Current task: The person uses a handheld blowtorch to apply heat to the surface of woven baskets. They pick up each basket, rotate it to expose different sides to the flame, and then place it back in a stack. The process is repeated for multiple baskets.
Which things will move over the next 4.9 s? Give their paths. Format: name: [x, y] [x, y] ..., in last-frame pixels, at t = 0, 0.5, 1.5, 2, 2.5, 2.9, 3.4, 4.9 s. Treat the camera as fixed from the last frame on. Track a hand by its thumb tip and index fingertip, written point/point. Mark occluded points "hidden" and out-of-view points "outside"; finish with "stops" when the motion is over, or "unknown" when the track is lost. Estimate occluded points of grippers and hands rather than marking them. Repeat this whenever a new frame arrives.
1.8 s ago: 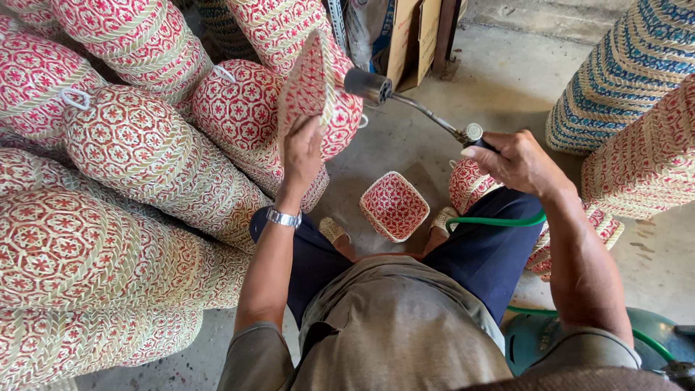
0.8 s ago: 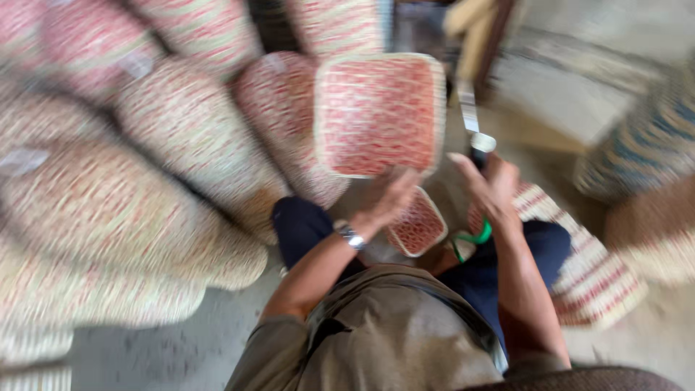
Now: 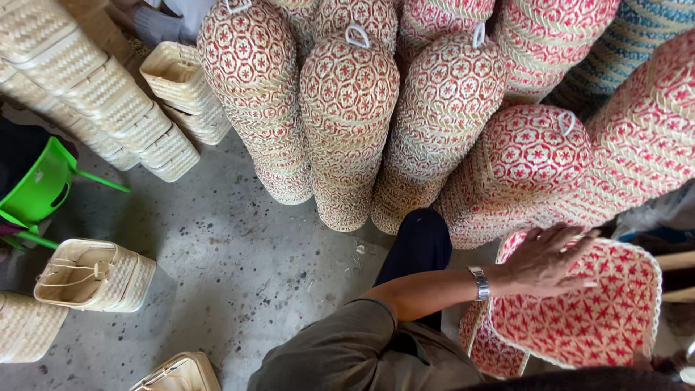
red patterned woven basket: [578, 299] [552, 312] [538, 284] [547, 267] [605, 219] [606, 210] [592, 199] [578, 181]
blowtorch with green hose: outside outside hidden hidden hidden [620, 277] [601, 287] [661, 333]
left hand: [591, 290]/[592, 241] [539, 277]/[526, 276] [489, 285]/[488, 272] [497, 276]/[498, 269] [533, 233]/[532, 224] [534, 228]/[530, 206] [524, 217]/[518, 188] [513, 205]/[502, 170]
right hand: [641, 345]/[645, 349] [623, 317]/[625, 321] unknown

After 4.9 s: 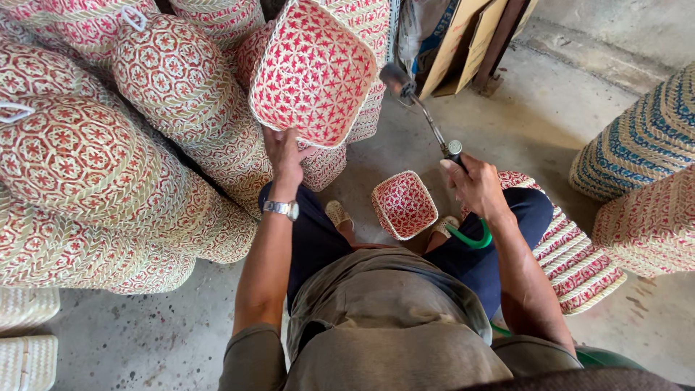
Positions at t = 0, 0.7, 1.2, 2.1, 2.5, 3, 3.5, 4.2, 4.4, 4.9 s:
red patterned woven basket: [313, 74] [322, 97] [348, 96] [355, 149] [356, 162] [377, 109] [312, 101] [303, 99] stops
blowtorch with green hose: [430, 122] [423, 110] [391, 117] [417, 94] [405, 71] [483, 80] [481, 85] [389, 131] [403, 126] [391, 153]
left hand: [295, 128]/[267, 111] [286, 127]/[280, 111] [310, 129]/[305, 118] [318, 125]/[309, 137] [364, 121]/[358, 112] [354, 185]/[283, 158] [308, 156]/[277, 137] [301, 156]/[272, 139] [300, 159]/[278, 145] [299, 161]/[272, 145]
right hand: [445, 162]/[454, 178] [441, 149]/[453, 170] [409, 157]/[418, 159] [424, 148]/[439, 137] [399, 138]/[428, 115] [458, 107]/[470, 117] [479, 130]/[475, 145] [409, 173]/[416, 161] [427, 169]/[436, 164] [417, 183]/[427, 181]

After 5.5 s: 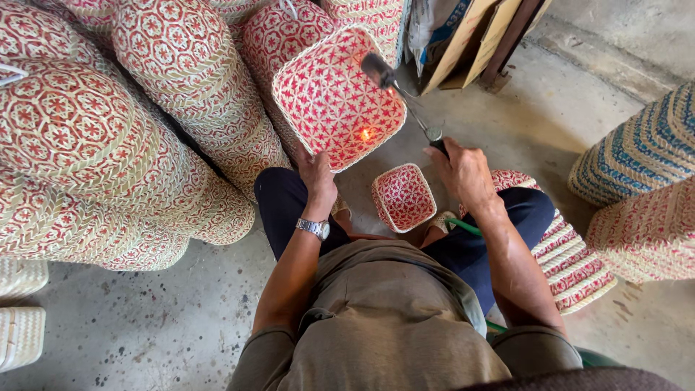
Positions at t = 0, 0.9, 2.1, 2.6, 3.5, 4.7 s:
red patterned woven basket: [339, 98] [343, 94] [387, 143] [384, 147] [303, 118] [272, 67]
blowtorch with green hose: [413, 111] [404, 148] [455, 99] [453, 102] [427, 127] [417, 131]
left hand: [327, 152]/[305, 132] [326, 144]/[312, 129] [335, 152]/[338, 153] [363, 197]/[367, 186] [248, 133]/[254, 134] [233, 113]/[245, 98]
right hand: [427, 152]/[441, 153] [425, 177]/[434, 172] [436, 147]/[451, 157] [434, 147]/[444, 160] [464, 170]/[472, 186] [443, 174]/[452, 189]

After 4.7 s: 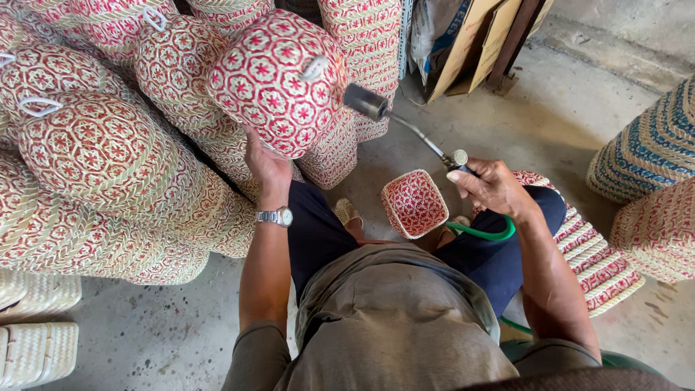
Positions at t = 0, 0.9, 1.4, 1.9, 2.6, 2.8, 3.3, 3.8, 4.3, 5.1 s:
red patterned woven basket: [277, 83] [285, 75] [283, 45] [294, 53] [300, 60] [303, 62] [288, 54] stops
red patterned woven basket: [415, 203] [415, 203] [415, 203] [415, 203] [415, 203] [415, 203] [415, 203] [415, 203] [406, 202] [389, 98]
blowtorch with green hose: [421, 135] [439, 133] [479, 92] [472, 100] [480, 95] [504, 88] [526, 81] [528, 84] [521, 86] [478, 106]
left hand: [243, 129]/[253, 114] [246, 103]/[254, 88] [249, 61]/[259, 48] [261, 68]/[266, 68] [285, 26]/[275, 9] [280, 22]/[272, 9] [406, 170]/[404, 157] [406, 235]/[423, 214] [404, 219]/[406, 219] [371, 70]/[373, 73]
right hand: [449, 175]/[460, 190] [472, 171]/[478, 174] [491, 141]/[494, 160] [480, 139]/[482, 153] [487, 136]/[488, 153] [505, 127]/[504, 145] [511, 116]/[510, 126] [513, 118]/[514, 128] [509, 119]/[509, 132] [496, 140]/[502, 152]

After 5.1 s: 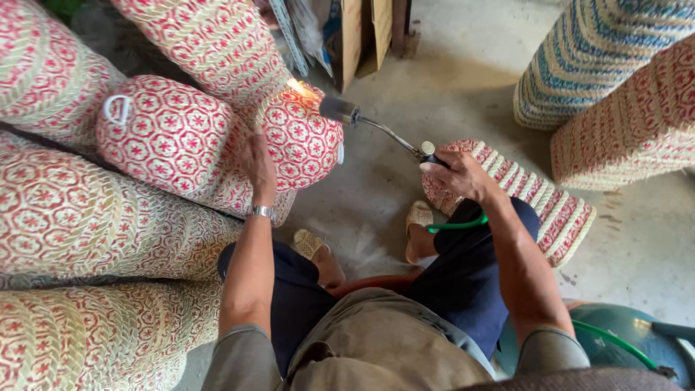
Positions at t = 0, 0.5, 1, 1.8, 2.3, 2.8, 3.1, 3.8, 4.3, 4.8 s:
red patterned woven basket: [298, 136] [275, 133] [251, 120] [235, 98] [237, 83] [242, 96] [255, 116] [284, 130] stops
blowtorch with green hose: [391, 133] [413, 145] [418, 152] [424, 157] [391, 202] [419, 170] [434, 161] [423, 157] [429, 164] [390, 185]
left hand: [259, 131]/[265, 125] [201, 142]/[218, 153] [157, 169]/[176, 135] [165, 163]/[190, 127] [177, 162]/[205, 133] [155, 162]/[169, 126] [157, 160]/[175, 128] [228, 142]/[240, 170] [217, 149]/[222, 130] [230, 161]/[247, 141]
right hand: [424, 166]/[435, 174] [452, 187]/[465, 191] [460, 199]/[474, 207] [460, 208]/[470, 209] [431, 235]/[438, 221] [458, 218]/[469, 230] [471, 206]/[483, 228] [459, 204]/[474, 212] [463, 211]/[475, 217] [430, 231]/[442, 220]

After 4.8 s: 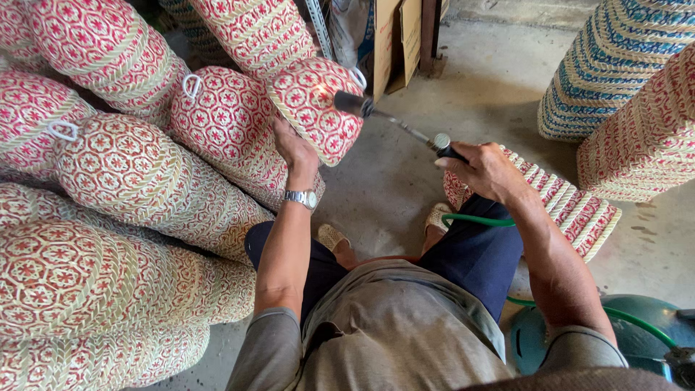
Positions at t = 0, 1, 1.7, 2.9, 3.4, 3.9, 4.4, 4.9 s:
red patterned woven basket: [315, 109] [288, 84] [312, 90] [361, 93] [367, 111] [383, 155] [364, 120] [351, 106]
blowtorch with green hose: [406, 127] [407, 138] [439, 119] [417, 69] [427, 68] [410, 82] [377, 122] [373, 120]
left hand: [274, 120]/[287, 109] [245, 113]/[246, 111] [267, 109]/[264, 101] [378, 140]/[369, 136] [402, 152]/[396, 147] [341, 142]/[330, 140] [334, 151]/[336, 143] [340, 151]/[330, 142]
right hand: [440, 164]/[451, 159] [448, 164]/[453, 165] [473, 140]/[486, 157] [439, 97]/[449, 96] [419, 119]/[434, 123] [432, 125]/[445, 119] [405, 149]/[414, 141] [402, 148]/[409, 138]

